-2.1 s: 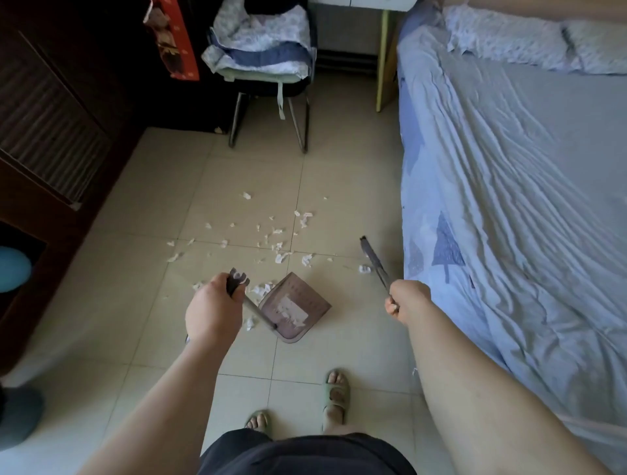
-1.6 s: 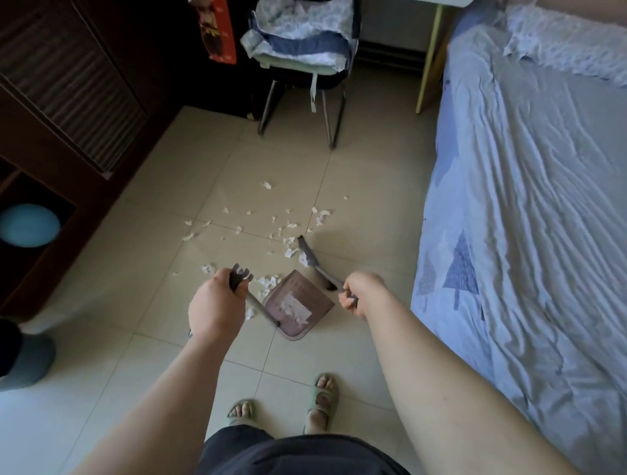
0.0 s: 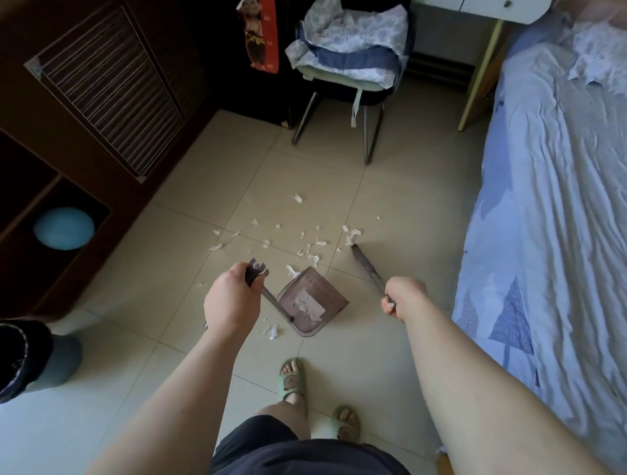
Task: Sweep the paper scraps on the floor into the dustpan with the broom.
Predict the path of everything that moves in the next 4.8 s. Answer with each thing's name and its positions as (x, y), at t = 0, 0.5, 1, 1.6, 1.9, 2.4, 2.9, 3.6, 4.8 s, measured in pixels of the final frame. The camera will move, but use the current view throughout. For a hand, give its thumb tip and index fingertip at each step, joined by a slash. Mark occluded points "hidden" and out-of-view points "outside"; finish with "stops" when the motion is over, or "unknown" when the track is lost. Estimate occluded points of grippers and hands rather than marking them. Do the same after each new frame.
gray long-handled broom: (372, 273) (302, 250) (367, 220) (343, 193) (386, 172) (398, 172) (336, 174) (365, 126) (301, 157)
translucent brown long-handled dustpan: (309, 302) (271, 278) (291, 246) (321, 212) (335, 200) (352, 186) (329, 195) (321, 154) (278, 166)
white paper scraps: (298, 251) (277, 242) (292, 293) stops
left hand: (257, 271)/(251, 278) (233, 244)/(226, 249) (248, 216)/(242, 220) (279, 183)/(273, 190) (296, 176)/(289, 184) (307, 170)/(302, 175) (284, 172)/(278, 179) (276, 137)/(272, 146) (228, 157)/(222, 163)
right hand: (391, 298)/(388, 289) (344, 263)/(338, 259) (390, 238)/(389, 231) (379, 200)/(374, 196) (409, 189)/(404, 186) (414, 191)/(412, 183) (369, 178)/(365, 174) (387, 137)/(383, 131) (330, 157)/(322, 161)

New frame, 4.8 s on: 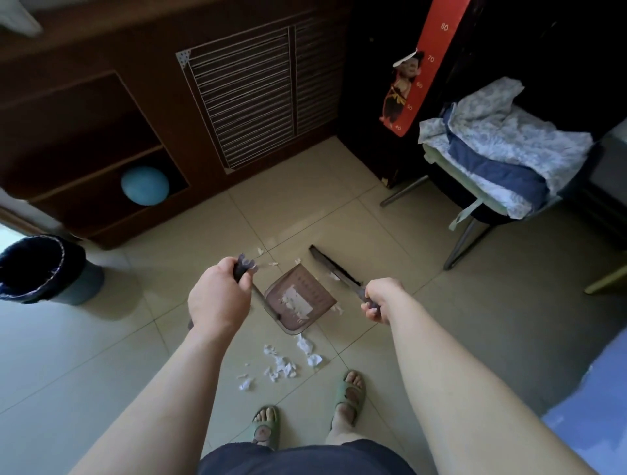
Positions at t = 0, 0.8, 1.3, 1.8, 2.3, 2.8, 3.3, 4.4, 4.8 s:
gray long-handled broom: (345, 277) (302, 353) (272, 444) outside outside outside outside outside outside
translucent brown long-handled dustpan: (297, 299) (205, 403) outside outside outside outside outside outside outside
white paper scraps: (282, 363) (282, 363) (278, 369) outside outside outside outside outside outside
left hand: (246, 266)/(239, 264) (152, 345)/(149, 344) (98, 451)/(100, 438) outside outside outside outside outside outside
right hand: (375, 300)/(366, 294) (345, 385)/(339, 371) outside/(301, 468) outside outside outside outside outside outside

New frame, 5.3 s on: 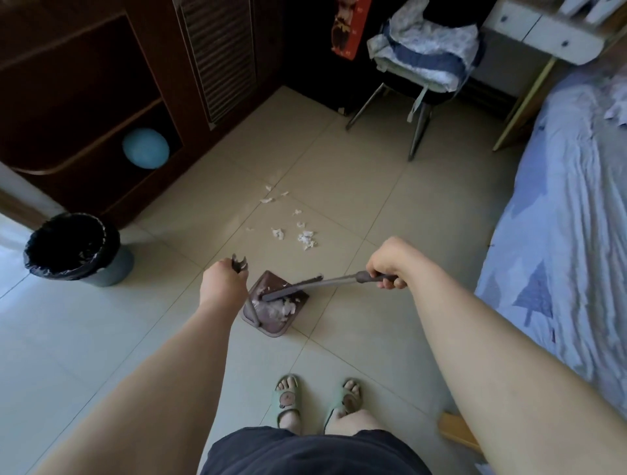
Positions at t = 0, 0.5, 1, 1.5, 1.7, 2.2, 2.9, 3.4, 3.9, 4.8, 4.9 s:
gray long-handled broom: (325, 283) (341, 287) (352, 325) (288, 352) (263, 366) (286, 314) (255, 350) (282, 340) (254, 375) (305, 312) (293, 323)
translucent brown long-handled dustpan: (272, 305) (280, 322) (264, 381) (209, 378) (199, 381) (189, 361) (195, 356) (182, 385) (181, 398) (233, 339) (237, 336)
white paper scraps: (278, 309) (252, 337) (252, 337) (252, 337) (252, 337) (252, 337) (229, 343) (189, 392) stops
left hand: (241, 270)/(238, 274) (237, 296)/(233, 297) (212, 341)/(207, 339) (162, 340)/(160, 339) (156, 334)/(153, 334) (154, 322)/(150, 326) (155, 317)/(152, 320) (142, 341)/(138, 344) (140, 349)/(136, 352) (195, 288)/(193, 291) (202, 279)/(199, 282)
right hand: (379, 273)/(378, 272) (392, 297)/(392, 291) (400, 342)/(392, 333) (339, 372)/(335, 367) (331, 372)/(327, 373) (332, 340)/(329, 338) (324, 348)/(321, 349) (334, 365)/(331, 359) (328, 380)/(326, 384) (348, 334)/(346, 327) (349, 325)/(347, 325)

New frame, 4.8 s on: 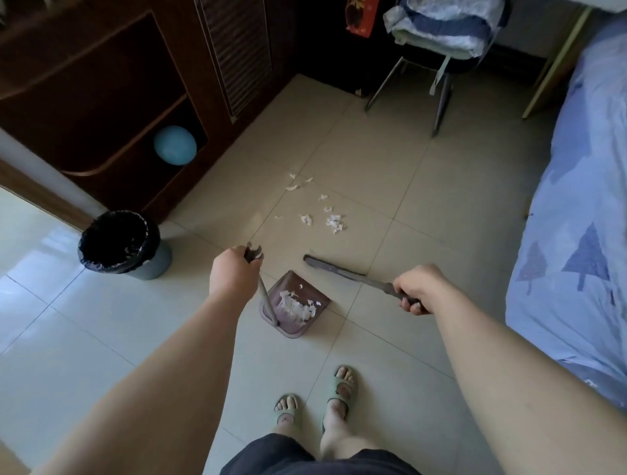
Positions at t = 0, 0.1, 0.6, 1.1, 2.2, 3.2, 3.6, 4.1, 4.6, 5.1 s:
gray long-handled broom: (359, 277) (349, 288) (379, 248) (350, 240) (241, 268) (357, 165) (344, 172) (346, 158) (358, 192) (350, 191)
translucent brown long-handled dustpan: (293, 305) (296, 301) (316, 280) (288, 282) (174, 289) (292, 195) (300, 186) (302, 194) (303, 206) (303, 209)
left hand: (254, 258)/(251, 261) (259, 249)/(256, 252) (269, 231)/(264, 235) (219, 233)/(219, 231) (143, 234)/(141, 238) (254, 161)/(251, 164) (268, 155)/(264, 158) (268, 160)/(263, 164) (268, 174)/(263, 178) (265, 178)/(260, 181)
right hand: (405, 295)/(402, 288) (405, 286)/(404, 285) (440, 237)/(438, 241) (399, 240)/(393, 237) (300, 260)/(298, 265) (390, 180)/(386, 176) (386, 183)/(384, 180) (400, 154)/(400, 150) (400, 198)/(397, 192) (406, 179)/(406, 179)

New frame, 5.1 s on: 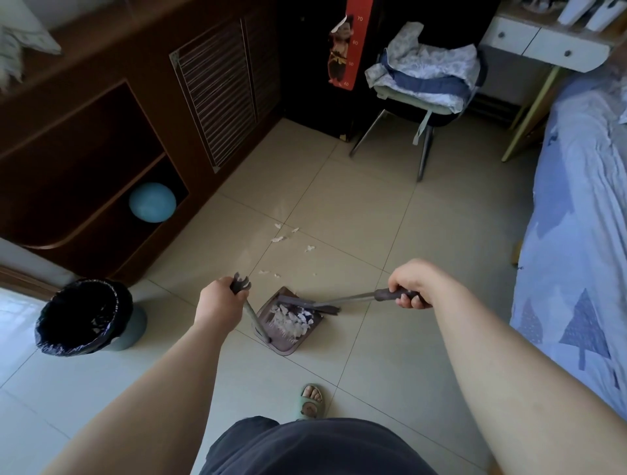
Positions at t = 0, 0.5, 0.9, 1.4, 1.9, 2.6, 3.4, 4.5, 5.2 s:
gray long-handled broom: (337, 301) (346, 279) (329, 305) (322, 294) (264, 266) (235, 278) (238, 246) (248, 281) (243, 364)
translucent brown long-handled dustpan: (286, 321) (284, 317) (283, 318) (268, 322) (212, 305) (176, 293) (169, 287) (159, 313) (178, 369)
left hand: (242, 288)/(237, 290) (246, 289)/(242, 291) (249, 284)/(244, 288) (220, 285)/(216, 290) (165, 271)/(164, 276) (141, 265)/(136, 268) (132, 252)/(129, 257) (115, 276)/(113, 276) (117, 337)/(114, 328)
right hand: (398, 291)/(398, 291) (387, 295)/(384, 289) (386, 297)/(384, 299) (381, 276)/(380, 278) (320, 265)/(316, 267) (286, 275)/(283, 274) (281, 253)/(278, 251) (296, 299)/(293, 296) (287, 381)/(283, 378)

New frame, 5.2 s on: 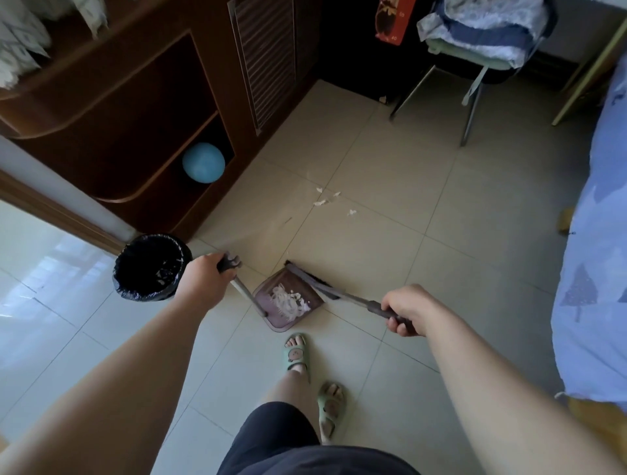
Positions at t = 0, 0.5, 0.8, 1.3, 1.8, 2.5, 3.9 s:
gray long-handled broom: (345, 296) (346, 286) (314, 246) (274, 205) (251, 231) (297, 207) (364, 122)
translucent brown long-handled dustpan: (285, 299) (281, 318) (254, 299) (212, 248) (207, 247) (226, 238) (305, 153)
left hand: (234, 267)/(227, 261) (216, 279)/(213, 279) (189, 266)/(187, 274) (173, 226)/(169, 232) (171, 217)/(166, 220) (191, 203)/(187, 205) (269, 121)/(263, 124)
right hand: (389, 311)/(386, 308) (400, 295)/(397, 297) (361, 258)/(357, 258) (303, 226)/(297, 226) (311, 212)/(311, 213) (338, 218)/(336, 214) (395, 137)/(396, 136)

